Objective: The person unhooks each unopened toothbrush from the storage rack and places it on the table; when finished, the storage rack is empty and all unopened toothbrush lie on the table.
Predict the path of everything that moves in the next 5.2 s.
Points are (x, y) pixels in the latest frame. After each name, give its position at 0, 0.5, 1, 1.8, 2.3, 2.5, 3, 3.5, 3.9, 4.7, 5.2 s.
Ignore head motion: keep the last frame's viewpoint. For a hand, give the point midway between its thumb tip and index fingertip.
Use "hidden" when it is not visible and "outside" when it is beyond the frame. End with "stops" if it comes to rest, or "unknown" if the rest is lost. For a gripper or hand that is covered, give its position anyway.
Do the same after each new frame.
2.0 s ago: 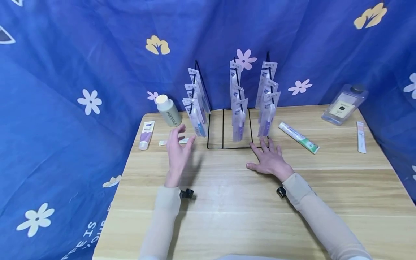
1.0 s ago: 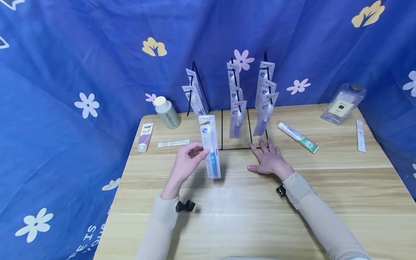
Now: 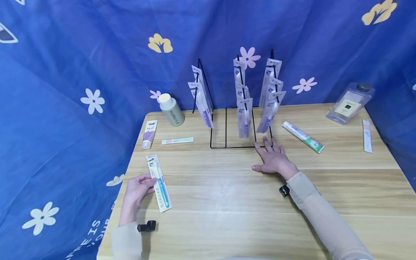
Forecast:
packaged blue toothbrush: (159, 183) (161, 183) (157, 169) stops
packaged purple toothbrush: (202, 105) (202, 105) (202, 105) (210, 104) (224, 113) (229, 123) (214, 158) (177, 179) (175, 183) (177, 183) (183, 196)
left hand: (144, 178) (143, 183) (153, 149) (191, 107) (202, 113) (204, 122) (192, 153) (160, 171) (158, 176) (155, 177) (167, 145)

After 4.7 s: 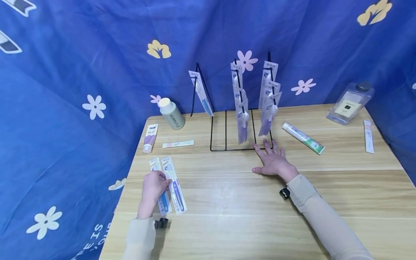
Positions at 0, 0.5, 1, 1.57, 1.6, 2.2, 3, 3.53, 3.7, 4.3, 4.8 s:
packaged purple toothbrush: (175, 186) (168, 172) stops
packaged blue toothbrush: (202, 94) (202, 94) (202, 94) (208, 95) (209, 96) (212, 139) (185, 182) (185, 184) (185, 184) (191, 193) (191, 193)
left hand: (156, 181) (167, 149) (185, 102) (195, 98) (196, 98) (198, 137) (172, 176) (168, 175) (168, 176) (169, 169) (215, 149)

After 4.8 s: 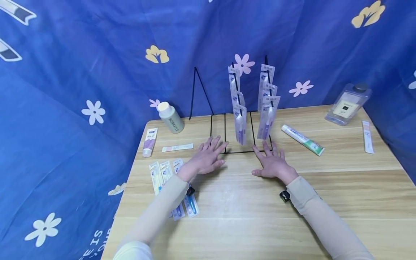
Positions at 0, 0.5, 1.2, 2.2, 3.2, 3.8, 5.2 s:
packaged purple toothbrush: (240, 124) (240, 124) (240, 124) (253, 136) (286, 187) (284, 186) (284, 191)
packaged blue toothbrush: (238, 100) (238, 100) (238, 100) (238, 100) (238, 100) (238, 100) (236, 119)
left hand: (214, 152) (220, 158) unknown
right hand: (242, 159) (242, 159) (242, 136) (247, 141) (281, 182) (283, 174) (226, 122)

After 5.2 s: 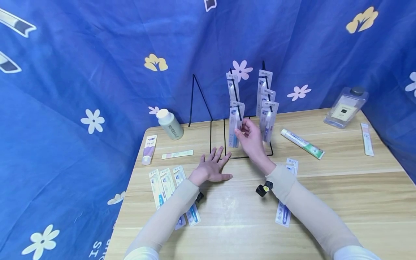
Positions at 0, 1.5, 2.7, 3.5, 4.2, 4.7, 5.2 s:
packaged blue toothbrush: (236, 125) (304, 193) (300, 197) (301, 179) stops
packaged blue toothbrush: (233, 89) (233, 89) (233, 89) (233, 89) (233, 89) (231, 99) (235, 108)
right hand: (225, 127) (299, 182) (297, 188) (255, 156) (226, 105) (220, 103) (224, 112)

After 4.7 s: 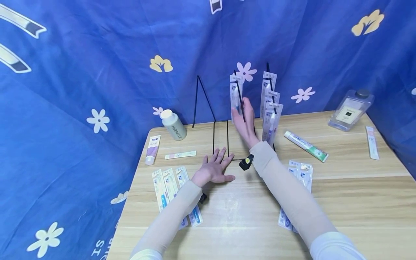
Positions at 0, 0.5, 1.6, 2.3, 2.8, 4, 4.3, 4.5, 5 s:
packaged blue toothbrush: (236, 100) (240, 109) (252, 154) (312, 190) (317, 203) (319, 212) stops
right hand: (224, 104) (227, 114) (242, 152) (306, 180) (312, 190) (307, 163) (282, 145) (270, 135) (260, 129)

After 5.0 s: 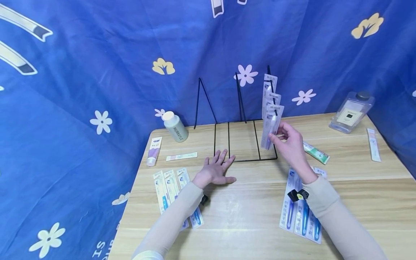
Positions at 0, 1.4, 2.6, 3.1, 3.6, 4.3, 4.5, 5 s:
packaged purple toothbrush: (272, 127) (337, 177) (331, 210) (330, 210) (333, 197) stops
packaged purple toothbrush: (273, 100) (273, 100) (273, 100) (273, 100) (273, 100) (270, 117) (276, 121) (315, 139)
right hand: (261, 130) (330, 169) (327, 198) (330, 191) (296, 150) (258, 123) (263, 125) (305, 142)

